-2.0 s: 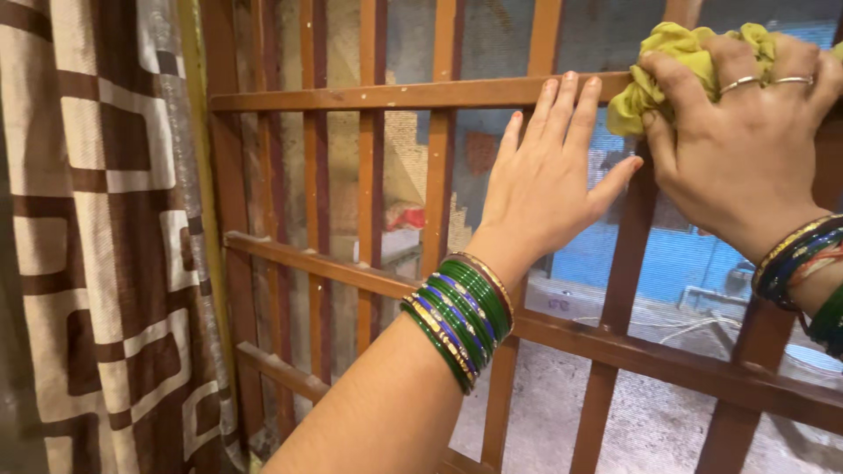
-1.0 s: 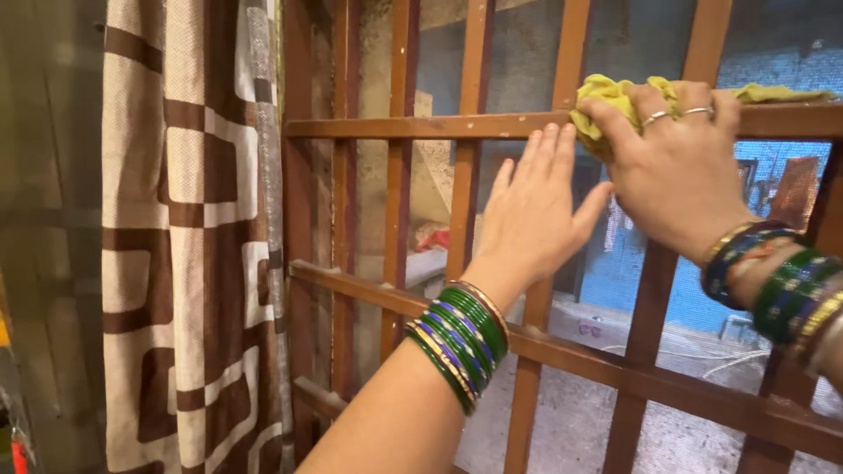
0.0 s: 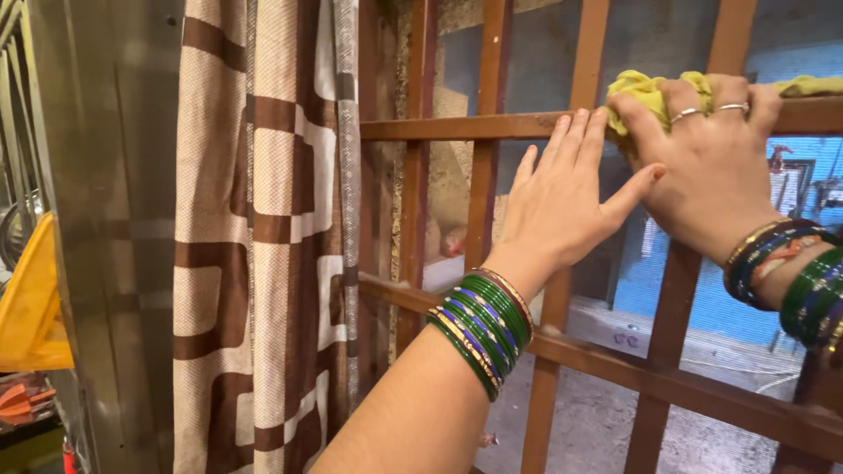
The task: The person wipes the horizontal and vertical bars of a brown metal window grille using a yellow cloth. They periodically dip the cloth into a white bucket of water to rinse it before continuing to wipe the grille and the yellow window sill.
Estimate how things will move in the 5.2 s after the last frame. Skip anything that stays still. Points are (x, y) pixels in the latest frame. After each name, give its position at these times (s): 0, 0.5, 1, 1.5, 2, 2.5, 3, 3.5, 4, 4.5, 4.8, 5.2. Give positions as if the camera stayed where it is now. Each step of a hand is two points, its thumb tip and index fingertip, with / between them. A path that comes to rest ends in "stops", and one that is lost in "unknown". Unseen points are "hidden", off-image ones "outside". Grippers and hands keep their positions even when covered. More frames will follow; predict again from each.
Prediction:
yellow cloth: (652, 99) (596, 112) (523, 113) (449, 111) (452, 114) (528, 116) (704, 99) outside outside (821, 193) (816, 185) (777, 249)
left hand: (655, 179)/(593, 104) (594, 181)/(538, 117) (520, 171)/(475, 117) (476, 167)/(430, 119) (465, 163)/(422, 124) (555, 184)/(503, 127) (731, 208)/(655, 117) outside/(842, 101) outside outside/(734, 198) outside/(747, 195) (811, 362)/(730, 265)
right hand: (640, 141)/(635, 112) (593, 160)/(573, 109) (512, 150)/(497, 112) (448, 154)/(435, 115) (445, 152)/(426, 114) (534, 154)/(514, 113) (711, 152)/(677, 95) outside outside (818, 257)/(785, 192) (780, 245)/(776, 187) (726, 333)/(733, 264)

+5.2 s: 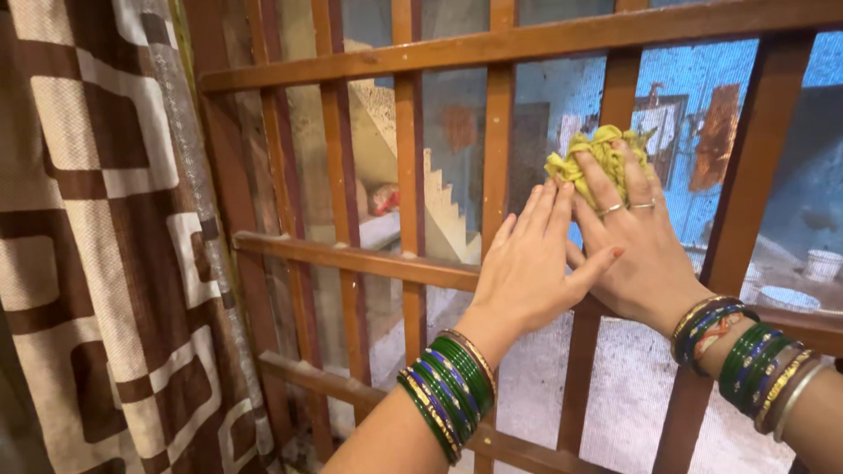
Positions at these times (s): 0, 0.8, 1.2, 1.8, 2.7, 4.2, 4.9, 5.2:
yellow cloth: (593, 161) (580, 231) (619, 281) (708, 314) (714, 431) outside outside outside
left hand: (615, 255)/(562, 180) (602, 310)/(554, 233) (639, 358)/(591, 268) (715, 406)/(660, 311) outside/(655, 387) outside outside outside
right hand: (560, 241)/(563, 180) (588, 265)/(570, 237) (600, 322)/(601, 283) (725, 362)/(709, 309) (720, 463)/(705, 403) outside outside outside

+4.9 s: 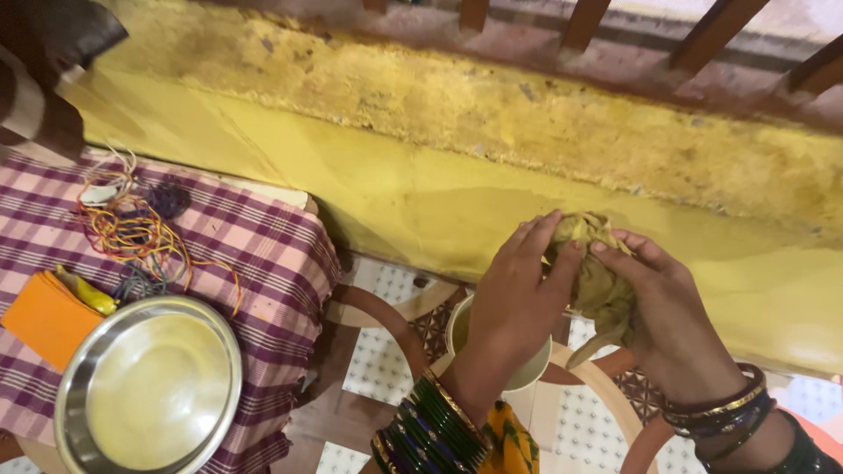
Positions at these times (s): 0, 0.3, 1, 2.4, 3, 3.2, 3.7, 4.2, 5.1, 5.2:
yellow cloth: (593, 270) (582, 277) (619, 301) (592, 305) (592, 316) (593, 325) (649, 357) (703, 372) (761, 402) (759, 403)
white bucket: (498, 342) (498, 342) (498, 342) (498, 342) (604, 350) (614, 349) (679, 360) (728, 374) (780, 388) (780, 388)
left hand: (575, 246)/(556, 211) (562, 265)/(548, 237) (605, 299)/(594, 278) (571, 319)/(546, 294) (581, 331)/(558, 304) (587, 331)/(561, 304) (642, 357)/(627, 323) (696, 380)/(683, 345) (753, 411)/(752, 376) (752, 414)/(749, 377)
right hand: (604, 248)/(599, 239) (595, 261)/(580, 258) (629, 309)/(614, 285) (590, 322)/(599, 296) (600, 340)/(598, 316) (609, 351)/(598, 323) (657, 382)/(655, 352) (705, 406)/(707, 377) (749, 424)/(756, 407) (745, 426)/(758, 409)

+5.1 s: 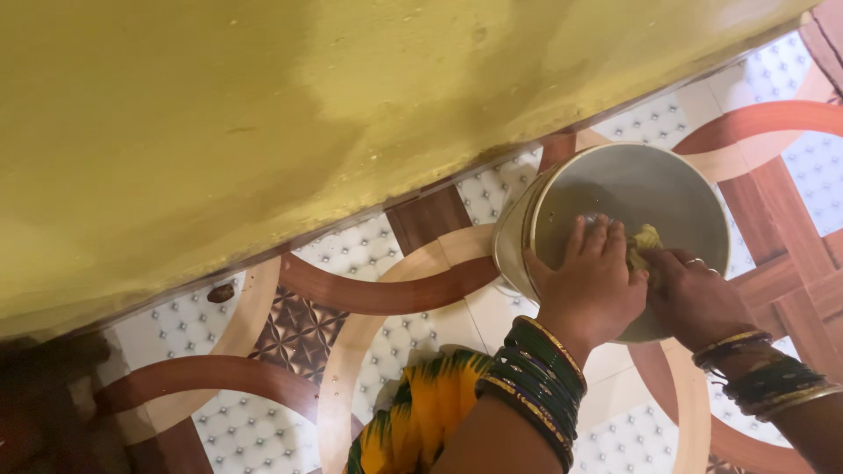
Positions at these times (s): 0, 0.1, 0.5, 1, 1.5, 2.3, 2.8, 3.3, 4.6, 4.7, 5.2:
yellow cloth: (643, 246) (642, 247) (635, 239) (610, 232) (613, 224) (621, 235) (625, 241) (664, 261) (656, 267) (660, 270) (668, 268)
left hand: (635, 272)/(611, 222) (637, 275)/(610, 225) (649, 251)/(606, 217) (638, 247)/(601, 227) (626, 249)/(585, 221) (634, 241)/(596, 219) (614, 250)/(580, 234) (611, 243)/(588, 237) (639, 275)/(606, 238) (645, 272)/(603, 231) (652, 258)/(656, 247)
right hand: (649, 279)/(645, 251) (648, 283)/(649, 251) (655, 252)/(657, 239) (653, 245)/(630, 244) (619, 249)/(629, 232) (592, 267)/(594, 252) (641, 264)/(643, 242) (688, 294)/(681, 252) (657, 290)/(669, 253) (661, 293)/(680, 251) (696, 264)/(687, 233)

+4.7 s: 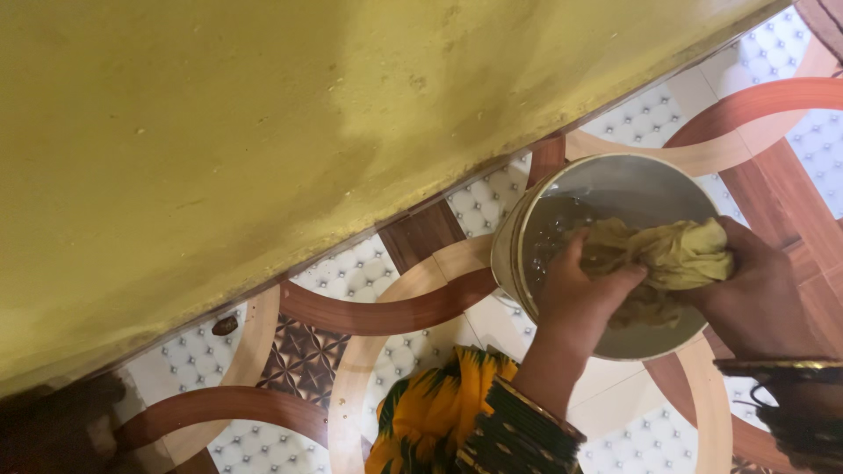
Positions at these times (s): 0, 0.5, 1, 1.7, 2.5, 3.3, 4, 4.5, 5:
yellow cloth: (661, 259) (667, 257) (669, 270) (679, 280) (621, 245) (679, 273) (624, 241) hidden hidden
left hand: (643, 265)/(594, 225) (647, 250)/(651, 236) (643, 269)/(649, 241) (590, 222)/(596, 219) (657, 229)/(664, 236) (639, 201)/(646, 203) (623, 232)/(628, 230) (604, 249)/(596, 235) (598, 253)/(583, 238)
right hand: (668, 283)/(681, 235) (696, 251)/(684, 216) (675, 268)/(639, 231) (708, 270)/(683, 241) (639, 247)/(632, 212) (606, 253)/(593, 225) (623, 267)/(611, 241) (609, 276)/(599, 246) (594, 284)/(586, 249)

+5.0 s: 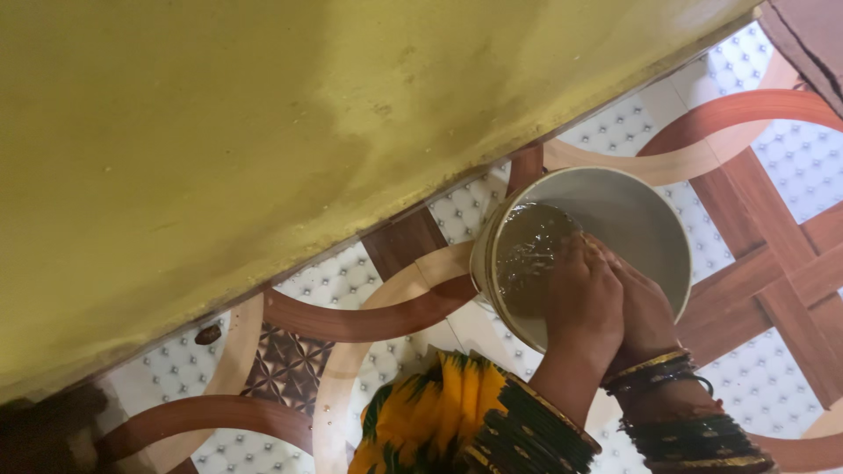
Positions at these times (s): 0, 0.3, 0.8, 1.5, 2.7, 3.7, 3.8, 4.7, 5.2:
yellow cloth: hidden hidden hidden hidden hidden (665, 266) (664, 262) (728, 231) outside
left hand: (591, 244)/(578, 229) (590, 250)/(583, 236) (633, 259)/(621, 223) (619, 256)/(602, 241) (637, 244)/(630, 233) (640, 226)/(618, 189) (619, 207)/(621, 197) (676, 148)/(688, 151) outside
right hand: (589, 275)/(581, 240) (588, 276)/(586, 240) (600, 273)/(602, 233) (614, 262)/(593, 246) (661, 257)/(627, 234) (660, 212)/(617, 211) (668, 209)/(623, 209) (742, 175)/(689, 171) outside

